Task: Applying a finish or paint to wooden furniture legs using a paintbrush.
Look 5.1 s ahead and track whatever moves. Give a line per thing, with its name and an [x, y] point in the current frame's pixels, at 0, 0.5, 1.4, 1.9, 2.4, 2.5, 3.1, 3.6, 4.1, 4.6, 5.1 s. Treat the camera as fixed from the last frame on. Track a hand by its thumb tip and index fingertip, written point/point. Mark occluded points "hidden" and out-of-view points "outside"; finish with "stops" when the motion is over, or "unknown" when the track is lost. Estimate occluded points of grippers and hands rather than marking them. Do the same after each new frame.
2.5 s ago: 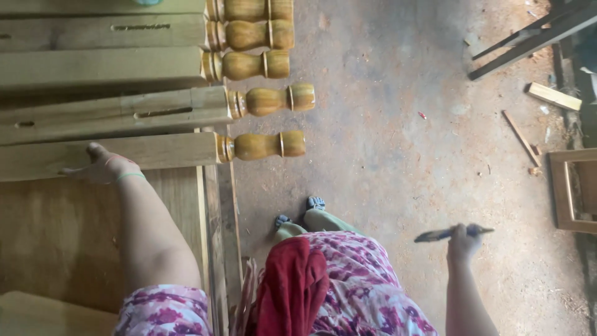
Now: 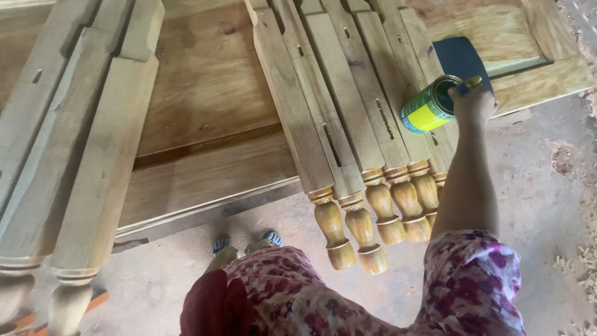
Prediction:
blue-handled paintbrush: [464, 88] [468, 88] [478, 88] [470, 82] [438, 77] [439, 76] [378, 90] [365, 86] [359, 97] [362, 105] hidden
green and yellow varnish can: [431, 105] [431, 105] [429, 106] [424, 102] [400, 101] [398, 99] [347, 114] [339, 114] stops
pale wooden leg with turned foot: hidden hidden [185, 132] [183, 130] [192, 136] [195, 131] [199, 114] [179, 96] [164, 94] [163, 97] [173, 94]
right hand: [450, 89]/[466, 95] [463, 85]/[469, 89] [477, 81]/[486, 82] [459, 82]/[476, 78] [429, 75]/[446, 73] [429, 74]/[445, 71] [369, 89]/[382, 86] [362, 83]/[373, 80] [381, 94]/[396, 89] [392, 106]/[406, 107] unknown

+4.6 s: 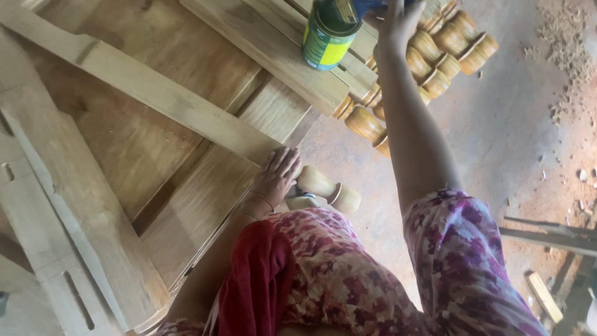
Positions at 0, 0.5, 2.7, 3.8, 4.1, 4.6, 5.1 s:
blue-handled paintbrush: [362, 7] hidden hidden outside outside outside [471, 44]
green and yellow varnish can: [330, 34] [330, 34] [330, 34] [344, 50] [344, 50] [347, 45] [342, 53]
pale wooden leg with turned foot: [173, 101] [181, 93] [201, 88] stops
left hand: [294, 178]/[300, 155] [289, 175]/[293, 153] [331, 112]/[303, 66] [355, 74]/[333, 26] [354, 73]/[332, 25] [355, 73]/[335, 25] [339, 91]/[314, 51]

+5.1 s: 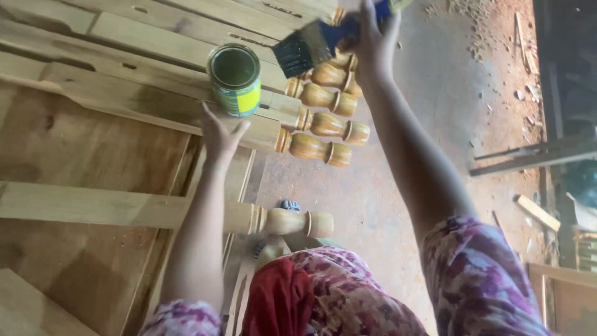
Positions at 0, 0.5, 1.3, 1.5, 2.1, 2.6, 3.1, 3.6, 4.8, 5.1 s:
blue-handled paintbrush: [336, 34] [427, 184] [474, 247] [478, 253] [467, 259] [398, 226] [311, 209] [301, 193] [318, 219] [327, 210]
pale wooden leg with turned foot: [126, 209] [162, 211] [183, 237] [191, 243] [181, 234] [159, 214] [142, 212] [131, 206] [134, 225] [132, 226]
left hand: [251, 122]/[206, 99] [297, 213]/[289, 196] [337, 236]/[326, 229] [326, 232]/[321, 219] [266, 218]/[259, 214] [265, 226]/[260, 222] [229, 224]/[226, 193] [231, 218]/[233, 190] [235, 246]/[231, 214] [234, 247]/[234, 212]
right hand: [367, 4]/[371, 5] [440, 177]/[437, 182] [482, 261]/[482, 263] [491, 269]/[487, 270] [480, 270]/[476, 270] [422, 223]/[415, 225] [317, 200]/[325, 197] [307, 182]/[313, 179] [318, 212]/[322, 207] [330, 197]/[337, 195]

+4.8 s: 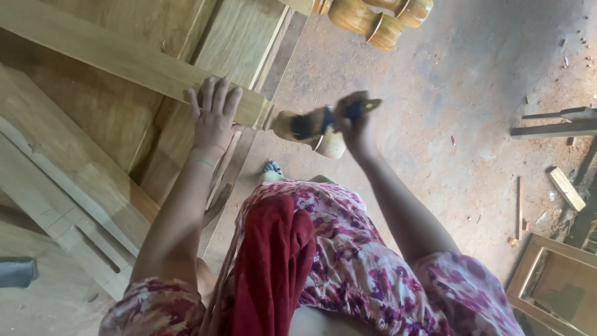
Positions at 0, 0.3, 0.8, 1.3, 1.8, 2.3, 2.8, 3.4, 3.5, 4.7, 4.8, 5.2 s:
blue-handled paintbrush: [334, 116] [347, 107] [324, 100] [336, 92] [367, 101] [346, 132] [332, 120] [407, 104] [382, 96] [370, 107] [371, 126] [384, 80]
pale wooden leg with turned foot: [131, 63] [129, 65] [129, 63] [133, 68] [137, 61] [149, 37] [148, 36] [149, 46] [147, 45] [147, 44] [148, 45] [149, 49]
left hand: [239, 128]/[239, 87] [237, 129]/[243, 87] [222, 126]/[215, 72] [237, 133]/[256, 91] [245, 123]/[262, 82] [259, 99]/[272, 51] [256, 97]/[266, 51] [253, 99]/[263, 57] [254, 100]/[265, 57] [250, 93]/[265, 56] stops
right hand: [337, 107]/[342, 102] [356, 91]/[364, 92] [334, 86]/[342, 86] [349, 73]/[352, 78] [389, 91]/[383, 99] [370, 134]/[359, 137] [350, 128]/[341, 127] [439, 97]/[434, 106] [398, 82]/[398, 88] [364, 99]/[379, 104] [367, 114]/[382, 120] [380, 62]/[394, 71]

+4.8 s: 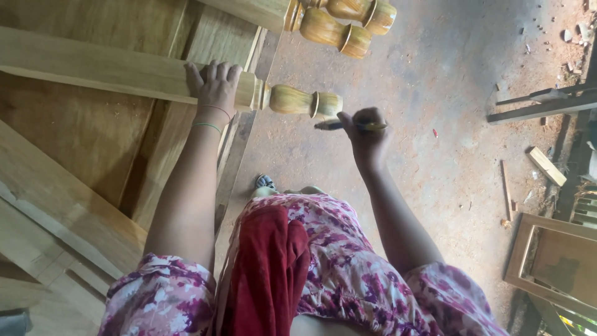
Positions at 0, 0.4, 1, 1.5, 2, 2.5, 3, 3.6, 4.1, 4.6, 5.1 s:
blue-handled paintbrush: [347, 125] [354, 80] [349, 149] [374, 72] [340, 85] [339, 87] [333, 103] [298, 111] [302, 108] [325, 86] [346, 56]
pale wooden leg with turned foot: [121, 70] [123, 74] [127, 71] [132, 81] [125, 86] [128, 86] [130, 83] [132, 82] [132, 84] [133, 84] [132, 72]
left hand: [227, 104]/[238, 69] [228, 105]/[235, 70] [230, 88]/[234, 82] [222, 114]/[227, 99] [222, 132]/[227, 103] [232, 134]/[236, 93] [230, 117]/[240, 98] [229, 127]/[241, 97] [229, 123]/[242, 97] [229, 122]/[244, 97] [237, 101]/[244, 84]
right hand: [342, 114]/[356, 119] [348, 64]/[362, 71] [341, 142]/[355, 142] [370, 62]/[386, 54] [337, 63]/[348, 58] [337, 64]/[346, 60] [330, 88]/[335, 90] [290, 106]/[297, 90] [299, 98]/[300, 87] [331, 69]/[334, 59] [350, 42]/[362, 30]

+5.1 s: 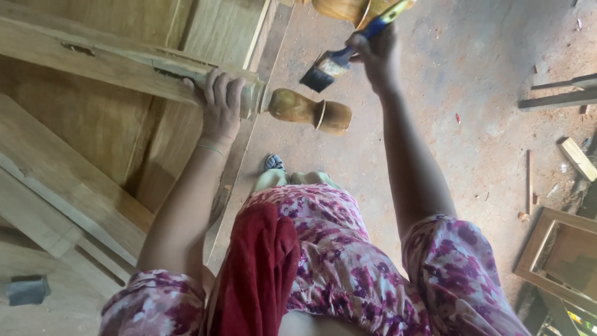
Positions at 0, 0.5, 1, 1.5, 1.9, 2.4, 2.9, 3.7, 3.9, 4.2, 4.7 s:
blue-handled paintbrush: [350, 51] [324, 143] [376, 66] [354, 83] [343, 102] [330, 110] [338, 146] [363, 100] [304, 134] [337, 94] [285, 113]
pale wooden leg with turned foot: [123, 65] [130, 57] [119, 76] [122, 72] [123, 77] [123, 73] [124, 66] [128, 69] [129, 71] [130, 72] [121, 82]
left hand: [234, 94]/[240, 79] [239, 84]/[245, 62] [232, 102]/[234, 85] [230, 107]/[231, 101] [232, 119]/[226, 109] [240, 118]/[224, 103] [230, 123]/[219, 94] [217, 114]/[220, 94] [219, 117]/[228, 90] [222, 120]/[235, 92] [230, 127]/[237, 96]
right hand: [354, 36]/[368, 23] [321, 138]/[335, 136] [381, 49]/[408, 31] [361, 61]/[374, 52] [342, 85]/[346, 86] [323, 108]/[330, 90] [335, 147]/[347, 142] [367, 93]/[383, 83] [308, 126]/[311, 115] [336, 89]/[349, 76] [280, 108]/[288, 93]

